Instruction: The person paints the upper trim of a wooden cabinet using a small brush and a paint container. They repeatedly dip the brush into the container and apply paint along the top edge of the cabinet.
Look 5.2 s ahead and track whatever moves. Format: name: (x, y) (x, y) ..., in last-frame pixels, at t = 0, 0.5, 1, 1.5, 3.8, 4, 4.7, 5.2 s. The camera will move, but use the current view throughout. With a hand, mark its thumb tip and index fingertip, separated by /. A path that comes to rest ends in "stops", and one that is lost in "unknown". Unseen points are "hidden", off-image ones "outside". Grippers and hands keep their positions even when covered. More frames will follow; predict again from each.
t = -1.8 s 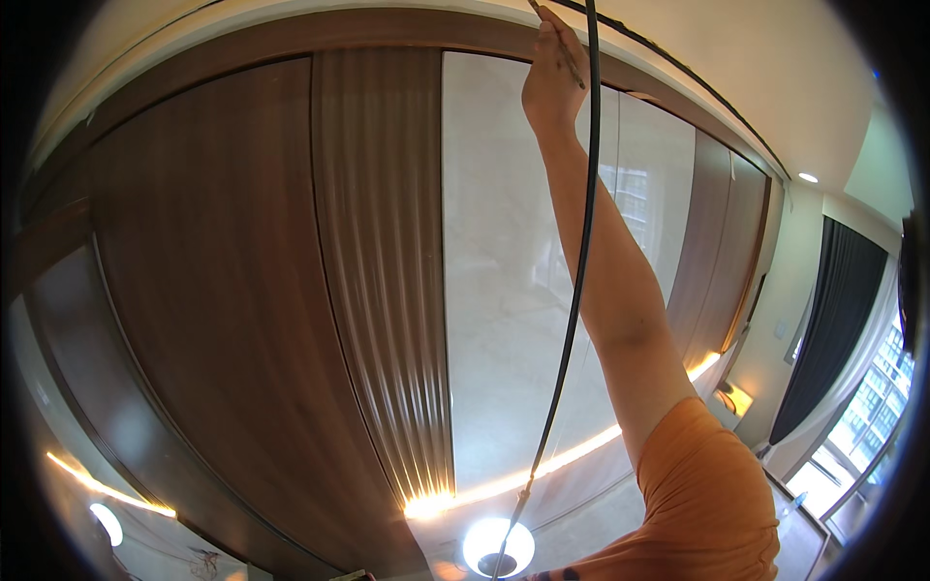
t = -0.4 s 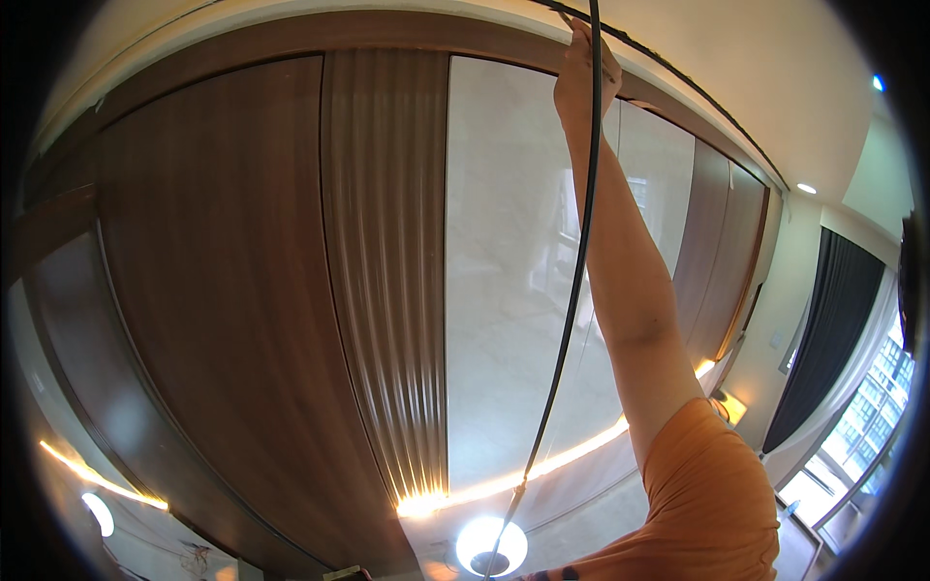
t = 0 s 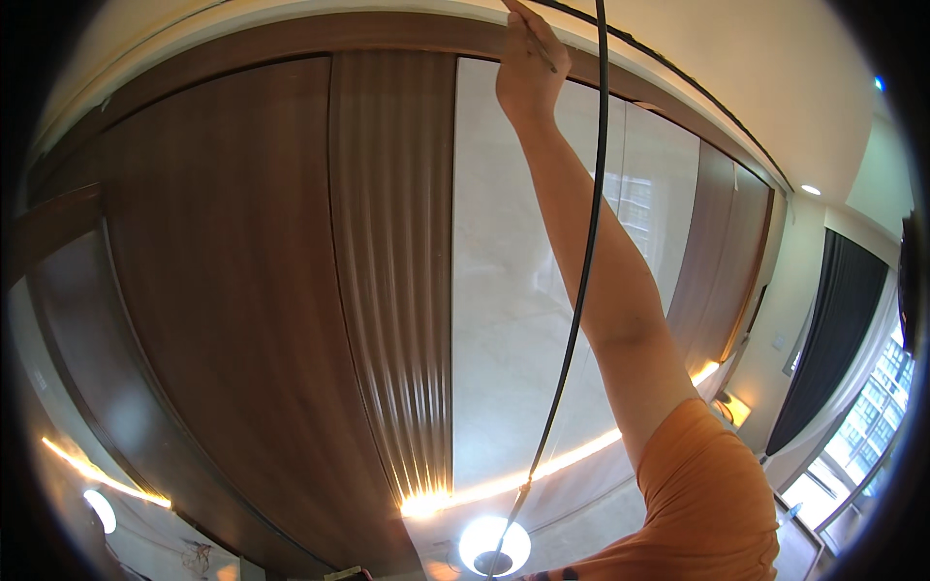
thin wooden paintbrush: (529, 35) (495, 31) (637, 98) (630, 489) hidden hidden hidden (402, 274)
small taped container of black paint: (346, 574) (346, 572) (349, 570) (322, 577) (163, 347) (166, 349) (161, 355) (168, 316)
left hand: outside outside outside/(361, 572) outside/(308, 565) (128, 366)/(169, 325) (132, 370)/(169, 327) (131, 377)/(166, 334) (143, 340)/(192, 290)
right hand: (522, 18)/(517, 4) (479, 16)/(467, 7) (636, 86)/(622, 70) (693, 498)/(675, 501) (377, 271)/(390, 244) (377, 271)/(396, 242) (375, 273)/(391, 243) (381, 275)/(389, 251)

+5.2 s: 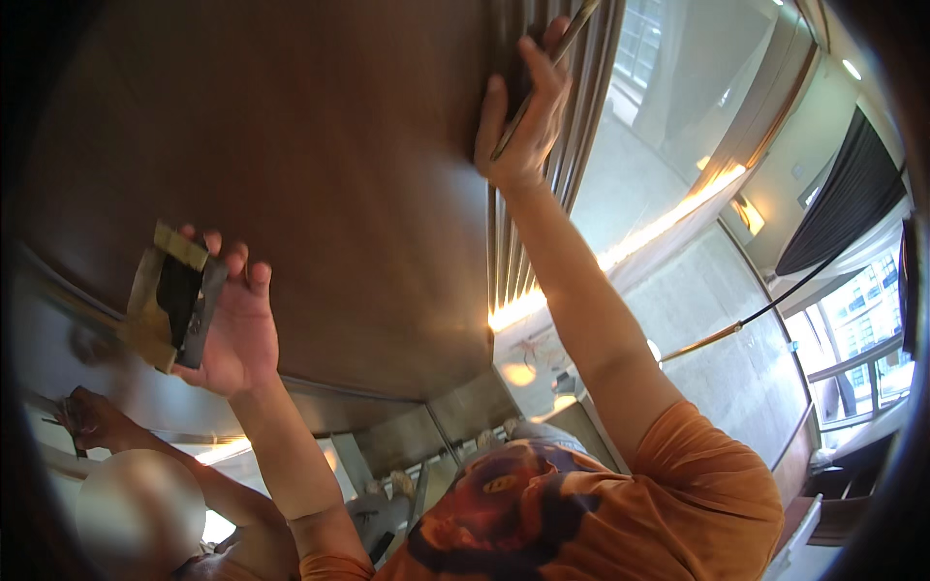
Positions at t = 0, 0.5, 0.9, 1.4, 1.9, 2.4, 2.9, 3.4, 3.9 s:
thin wooden paintbrush: (549, 70) (539, 47) (579, 32) (589, 12) outside outside outside outside hidden
small taped container of black paint: (174, 298) (191, 149) (217, 158) (274, 152) (273, 159) (277, 164) (276, 164) (281, 170) (260, 163)
left hand: (169, 376)/(184, 224) (136, 210)/(236, 77) (168, 223)/(256, 97) (230, 228)/(284, 100) (236, 246)/(293, 75) (237, 248)/(298, 78) (237, 251)/(296, 80) (243, 238)/(297, 101) (210, 237)/(294, 102)
right hand: (501, 72)/(530, 38) (491, 71)/(507, 39) (523, 94)/(540, 49) (663, 75)/(621, 12) outside/(259, 17) (270, 74)/(270, 81) (275, 81)/(273, 88) (281, 92)/(285, 83) unknown

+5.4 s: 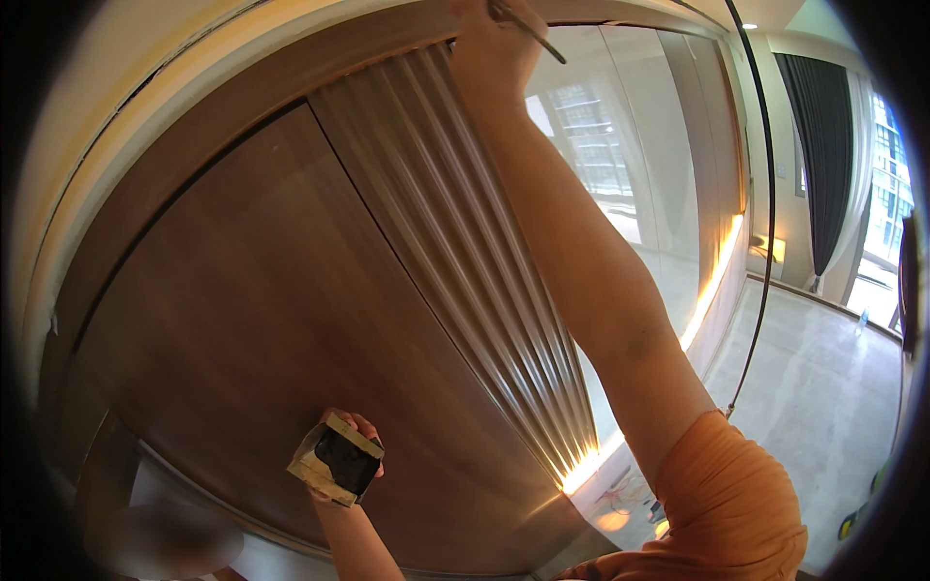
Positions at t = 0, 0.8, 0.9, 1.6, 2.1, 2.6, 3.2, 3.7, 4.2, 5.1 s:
thin wooden paintbrush: (516, 20) (520, 15) (528, 14) (472, 10) (382, 22) outside (578, 4) (474, 17) (503, 351) (416, 408)
small taped container of black paint: (337, 459) (339, 458) (339, 458) (337, 458) (340, 458) (340, 459) (339, 457) (338, 457) (339, 454) (361, 444)
left hand: (308, 475)/(345, 422) (316, 488)/(346, 421) (314, 487)/(347, 420) (320, 490)/(345, 422) (321, 493)/(347, 416) (322, 494)/(346, 418) (321, 493)/(344, 418) (320, 492)/(344, 417) (319, 491)/(342, 413) (347, 490)/(351, 390)
right hand: outside outside outside outside (333, 1)/outside outside outside (435, 2)/outside (455, 370)/(438, 355) (372, 450)/(378, 451)

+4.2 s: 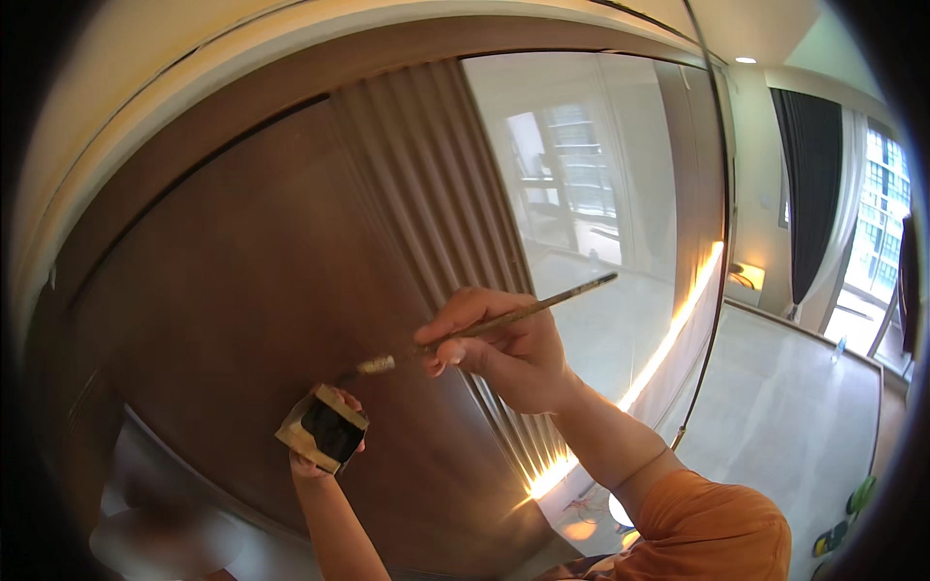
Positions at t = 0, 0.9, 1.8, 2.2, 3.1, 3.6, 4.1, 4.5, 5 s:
thin wooden paintbrush: (487, 325) (407, 372) (420, 273) (394, 77) (451, 46) (300, 100) (351, 61) (399, 51) (295, 92)
small taped container of black paint: (323, 428) (345, 419) (328, 420) (330, 424) stops
left hand: (301, 462)/(329, 389) (328, 463)/(339, 369) (308, 455)/(343, 380) (309, 460)/(344, 389) (307, 466)/(340, 393) (308, 465)/(338, 393) (306, 463)/(340, 396) (309, 462)/(340, 395) (314, 464)/(344, 395)
right hand: (444, 339)/(431, 325) (362, 414)/(367, 415) (396, 275)/(377, 275) (383, 58)/(354, 45) (422, 6)/outside (262, 73)/(258, 52) (326, 44)/(314, 27) (378, 35)/(370, 13) (275, 74)/(264, 55)

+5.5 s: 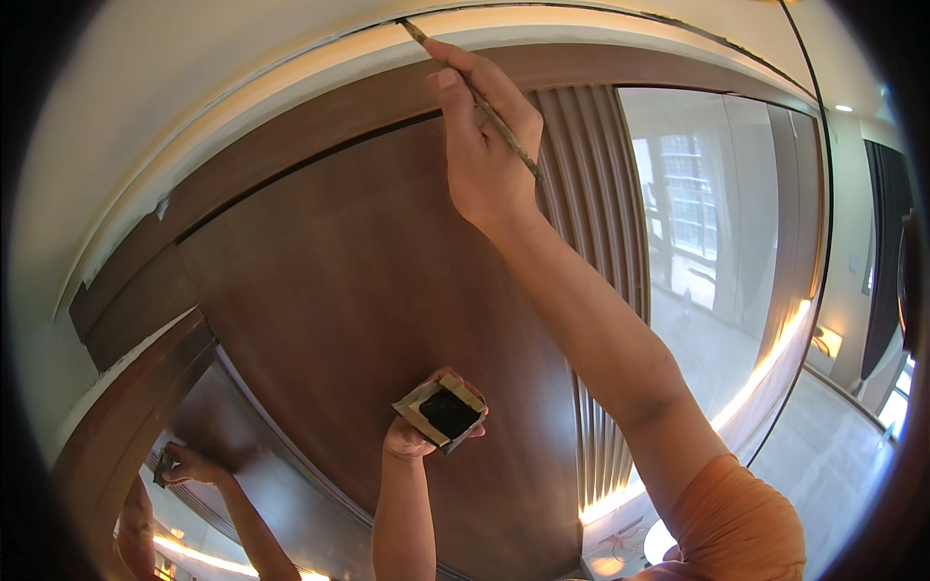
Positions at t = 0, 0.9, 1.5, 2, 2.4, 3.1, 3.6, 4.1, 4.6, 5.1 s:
thin wooden paintbrush: (472, 96) (622, 168) (555, 349) (531, 368) (533, 372) (534, 357) (594, 120) (592, 84) (587, 100) (437, 109)
left hand: (411, 440)/(456, 379) (411, 443)/(450, 378) (437, 454)/(458, 362) (432, 451)/(458, 367) (428, 456)/(460, 370) (423, 448)/(455, 374) (419, 444)/(458, 374) (420, 446)/(462, 382) (406, 443)/(457, 387) (397, 448)/(453, 390)
right hand: (452, 71)/(436, 48) (592, 152)/(586, 129) (515, 383)/(502, 382) (481, 388)/(467, 386) (489, 391)/(475, 393) (487, 383)/(482, 380) (586, 108)/(558, 91) (538, 31)/(512, 17) (566, 42)/(560, 20) (423, 78)/(421, 48)

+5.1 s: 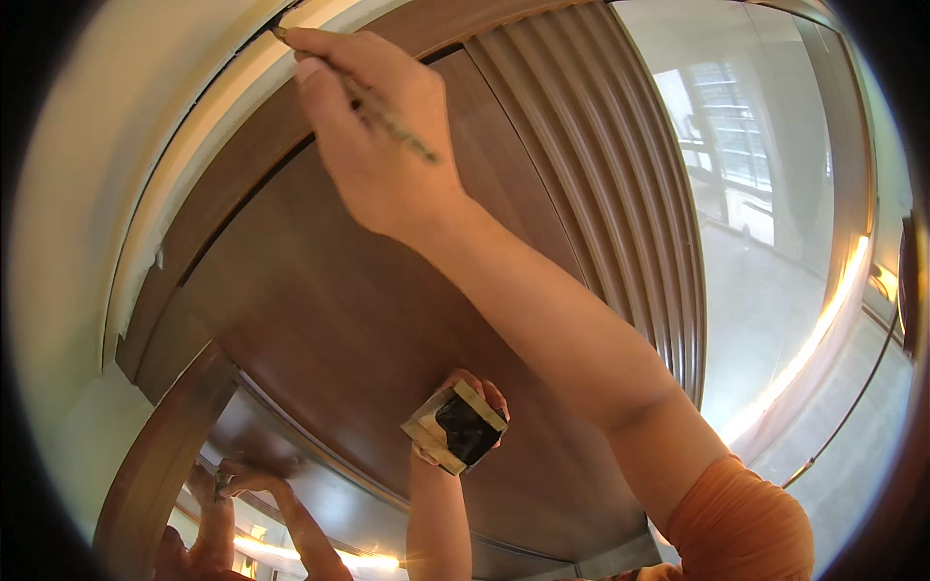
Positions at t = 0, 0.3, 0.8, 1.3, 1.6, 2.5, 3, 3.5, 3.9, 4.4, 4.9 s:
thin wooden paintbrush: (356, 93) (506, 31) (410, 59) (369, 87) (562, 20) (386, 137) (551, 348) (525, 362) (523, 364) (535, 359) (508, 8)
small taped container of black paint: (456, 427) (455, 429) (452, 433) (447, 438) (434, 436) (453, 423) (464, 413) (478, 417) (477, 416) (488, 409) (486, 414)
left hand: (417, 454)/(474, 388) (413, 452)/(473, 395) (415, 419)/(469, 399) (417, 418)/(466, 409) (418, 412)/(447, 408) (408, 444)/(466, 389) (444, 458)/(470, 365) (465, 463)/(480, 367) (459, 463)/(484, 368) (461, 455)/(491, 358) (455, 452)/(489, 375)
right hand: (318, 68)/(315, 36) outside (395, 5)/outside (344, 63)/(325, 34) outside (330, 114)/(331, 82) (485, 397)/(493, 367) (476, 414)/(469, 387) (483, 413)/(469, 379) (503, 385)/(494, 354) outside

